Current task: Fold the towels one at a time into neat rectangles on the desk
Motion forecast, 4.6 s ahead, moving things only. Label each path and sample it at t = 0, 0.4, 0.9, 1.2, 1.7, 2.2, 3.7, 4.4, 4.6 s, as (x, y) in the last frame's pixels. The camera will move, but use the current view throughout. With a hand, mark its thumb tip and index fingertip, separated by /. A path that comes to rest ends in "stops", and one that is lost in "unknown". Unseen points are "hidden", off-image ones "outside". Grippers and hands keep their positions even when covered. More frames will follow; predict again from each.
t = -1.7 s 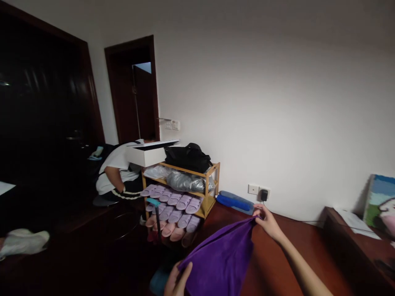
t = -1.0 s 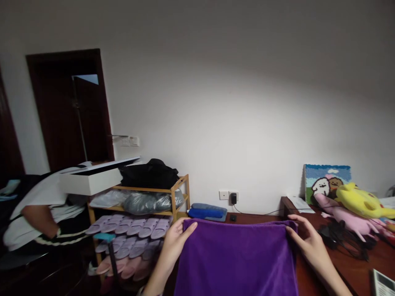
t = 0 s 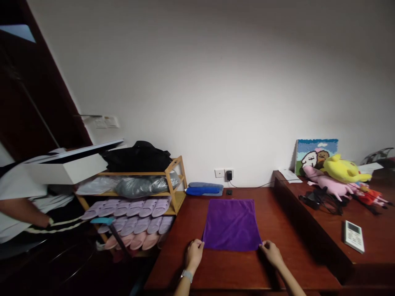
purple towel: (231, 222) (234, 233) (235, 241) (236, 241) (235, 245) (233, 251) (232, 241) stops
left hand: (203, 238)/(203, 245) (202, 261)/(201, 269) (205, 272)/(204, 277) (229, 263)/(229, 247) (227, 250)/(228, 239) unknown
right hand: (260, 243)/(263, 247) (268, 251)/(275, 260) (274, 259)/(273, 255) (248, 260)/(252, 246) (253, 244)/(257, 234) (249, 228)/(250, 221) (249, 223)/(252, 215) (248, 218)/(252, 210) (248, 218)/(252, 210)

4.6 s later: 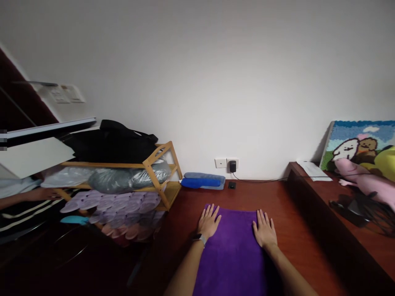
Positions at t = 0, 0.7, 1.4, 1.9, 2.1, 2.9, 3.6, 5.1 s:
left hand: (220, 215)/(218, 206) (236, 226)/(234, 214) (211, 263)/(209, 245) (211, 291)/(210, 266) (202, 293)/(201, 268) outside/(258, 273) (207, 279)/(202, 257) (210, 245)/(206, 230)
right hand: (254, 222)/(258, 211) (253, 217)/(257, 207) (261, 257)/(263, 241) (264, 293)/(266, 268) (265, 294)/(267, 269) outside/(265, 271) (258, 261)/(259, 243) (250, 223)/(254, 213)

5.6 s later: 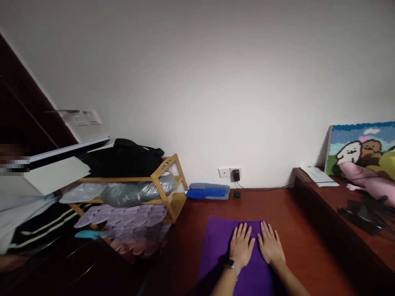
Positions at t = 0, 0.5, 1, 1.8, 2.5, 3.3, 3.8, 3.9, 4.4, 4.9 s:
left hand: (250, 239)/(250, 225) (217, 228)/(213, 217) (253, 235)/(251, 221) (218, 224)/(214, 215) (216, 229)/(211, 220) (230, 228)/(225, 218) (232, 237)/(230, 223) (237, 242)/(235, 228) (237, 242)/(234, 228) (242, 243)/(240, 229)

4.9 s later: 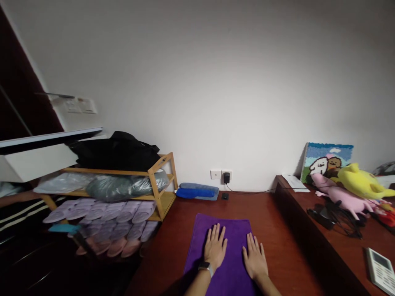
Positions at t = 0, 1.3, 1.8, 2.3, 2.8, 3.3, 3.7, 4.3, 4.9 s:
left hand: (229, 239)/(227, 226) (217, 259)/(214, 243) (209, 272)/(206, 255) (200, 272)/(196, 255) outside/(252, 279) (198, 295)/(192, 272) (195, 295)/(193, 272) (239, 275)/(238, 257) (198, 282)/(193, 262)
right hand: (244, 246)/(248, 234) (247, 274)/(253, 256) (247, 274)/(252, 256) (250, 292)/(253, 270) outside/(251, 275) (251, 292)/(253, 271) (247, 271)/(251, 255) stops

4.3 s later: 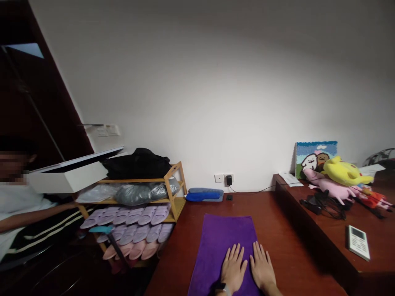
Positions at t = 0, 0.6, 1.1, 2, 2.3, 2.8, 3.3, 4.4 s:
left hand: (244, 258)/(243, 244) (211, 265)/(206, 251) (209, 265)/(206, 251) (241, 250)/(240, 238) (221, 247)/(218, 236) (212, 248)/(207, 237) (220, 240)/(217, 232) (214, 226)/(211, 218)
right hand: (251, 256)/(254, 244) (250, 256)/(254, 244) (245, 244)/(249, 234) (249, 248)/(253, 237) (249, 250)/(253, 239) (245, 234)/(249, 225) (245, 233)/(249, 224) (245, 230)/(250, 221)

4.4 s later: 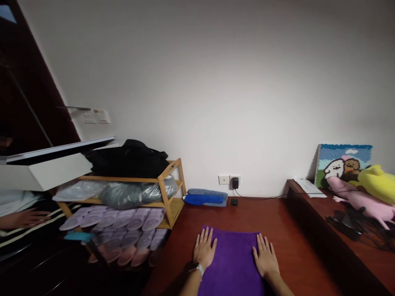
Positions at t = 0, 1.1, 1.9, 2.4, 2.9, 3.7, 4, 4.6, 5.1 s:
left hand: (216, 239)/(212, 228) (217, 238)/(213, 227) (219, 235)/(216, 225) (229, 238)/(226, 227) (215, 234)/(211, 224) (245, 242)/(244, 230) (213, 243)/(209, 232) (213, 242)/(209, 231) (237, 268)/(233, 251)
right hand: (254, 247)/(258, 235) (254, 247)/(259, 235) (251, 240)/(257, 230) (251, 241)/(257, 230) (252, 240)/(256, 230) (252, 238)/(255, 227) (251, 237)/(256, 227) (255, 257)/(259, 244) (255, 256)/(259, 243)

